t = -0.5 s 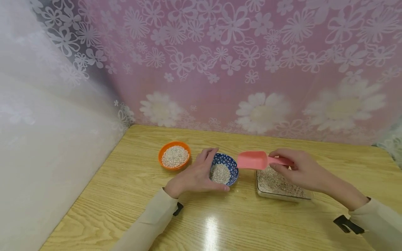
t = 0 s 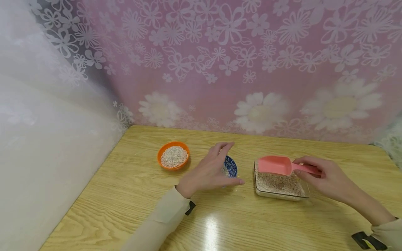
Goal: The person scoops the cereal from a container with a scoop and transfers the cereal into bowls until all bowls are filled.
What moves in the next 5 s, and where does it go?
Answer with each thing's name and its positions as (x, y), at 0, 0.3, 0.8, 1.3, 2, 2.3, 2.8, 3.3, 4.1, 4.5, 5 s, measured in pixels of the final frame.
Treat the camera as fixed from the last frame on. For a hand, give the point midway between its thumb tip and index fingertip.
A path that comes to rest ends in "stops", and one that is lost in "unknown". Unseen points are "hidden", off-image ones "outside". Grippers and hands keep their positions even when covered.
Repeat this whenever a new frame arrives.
pink plastic scoop: (283, 166) (283, 171) (296, 173) (306, 170) (297, 171) (293, 173) (282, 174) (280, 176) (295, 167) (296, 163) (285, 161)
left hand: (244, 160) (261, 167) (278, 175) (273, 174) unknown
right hand: (296, 168) (296, 172) (308, 173) (316, 169) (303, 169) (302, 172) (292, 175) (292, 176) (309, 171) (311, 168) (299, 164)

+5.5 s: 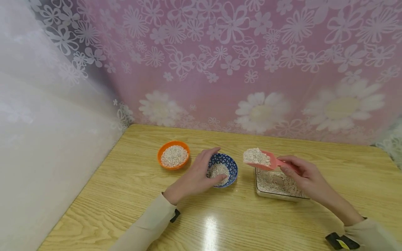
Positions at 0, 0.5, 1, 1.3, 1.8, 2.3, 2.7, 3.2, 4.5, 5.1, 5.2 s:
pink plastic scoop: (268, 161) (253, 163) (241, 161) (234, 163) (233, 161) (235, 161) (235, 161) (238, 162) (282, 168) (286, 182) (291, 182)
left hand: (227, 161) (222, 164) stops
right hand: (282, 164) (267, 165) (253, 161) (246, 162) (243, 160) (244, 160) (244, 160) (248, 162) (296, 169) (298, 181) (302, 181)

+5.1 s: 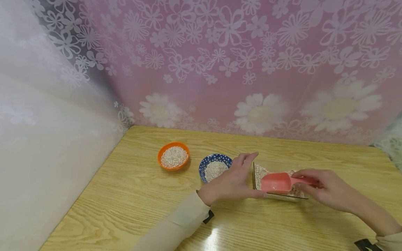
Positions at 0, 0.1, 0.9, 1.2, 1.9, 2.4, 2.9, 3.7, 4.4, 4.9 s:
pink plastic scoop: (284, 182) (289, 182) (303, 177) (292, 177) (277, 178) (279, 179) (282, 178) (298, 162) (286, 158) (269, 156)
left hand: (267, 171) (272, 174) (271, 175) (272, 175) (272, 175) (272, 175) (272, 175) (273, 174) (234, 161) (223, 166)
right hand: (296, 181) (300, 181) (308, 173) (300, 174) (289, 179) (289, 179) (295, 178) (312, 168) (300, 162) (284, 159)

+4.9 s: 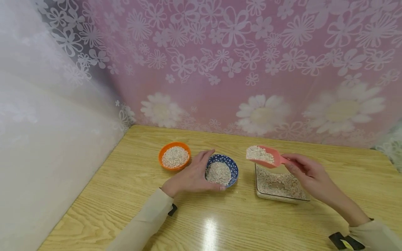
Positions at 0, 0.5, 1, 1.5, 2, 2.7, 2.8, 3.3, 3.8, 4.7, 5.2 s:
pink plastic scoop: (271, 158) (248, 158) (236, 161) (236, 162) (236, 164) (238, 163) (240, 163) (264, 160) (294, 167) (305, 180) (308, 181)
left hand: (224, 167) (223, 169) (223, 169) (222, 169) (223, 169) (222, 169) (222, 169) (231, 160) (260, 166) (279, 178) (275, 177)
right hand: (287, 161) (262, 158) (247, 159) (244, 160) (244, 163) (250, 163) (253, 163) (278, 162) (310, 167) (314, 176) (317, 177)

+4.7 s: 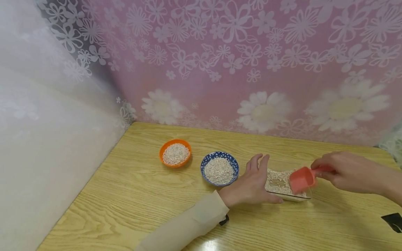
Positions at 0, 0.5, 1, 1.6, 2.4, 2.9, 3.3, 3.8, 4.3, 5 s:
pink plastic scoop: (306, 178) (310, 179) (301, 184) (294, 185) (280, 183) (283, 180) (292, 176) (300, 165) (293, 162) (271, 162)
left hand: (280, 176) (276, 175) (275, 175) (276, 176) (276, 175) (275, 175) (275, 175) (275, 175) (269, 162) (228, 163)
right hand: (316, 174) (319, 174) (310, 181) (305, 188) (291, 186) (297, 182) (306, 178) (313, 173) (305, 169) (284, 167)

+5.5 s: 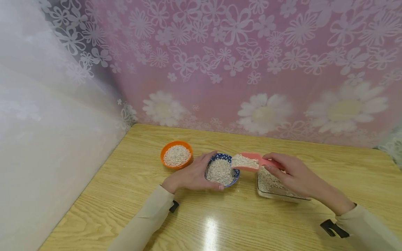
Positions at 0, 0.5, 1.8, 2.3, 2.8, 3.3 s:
pink plastic scoop: (253, 162) (241, 161) (264, 156) (303, 174) (292, 178) (285, 178)
right hand: (266, 164) (252, 160) (277, 157) (313, 174) (303, 179) (293, 179)

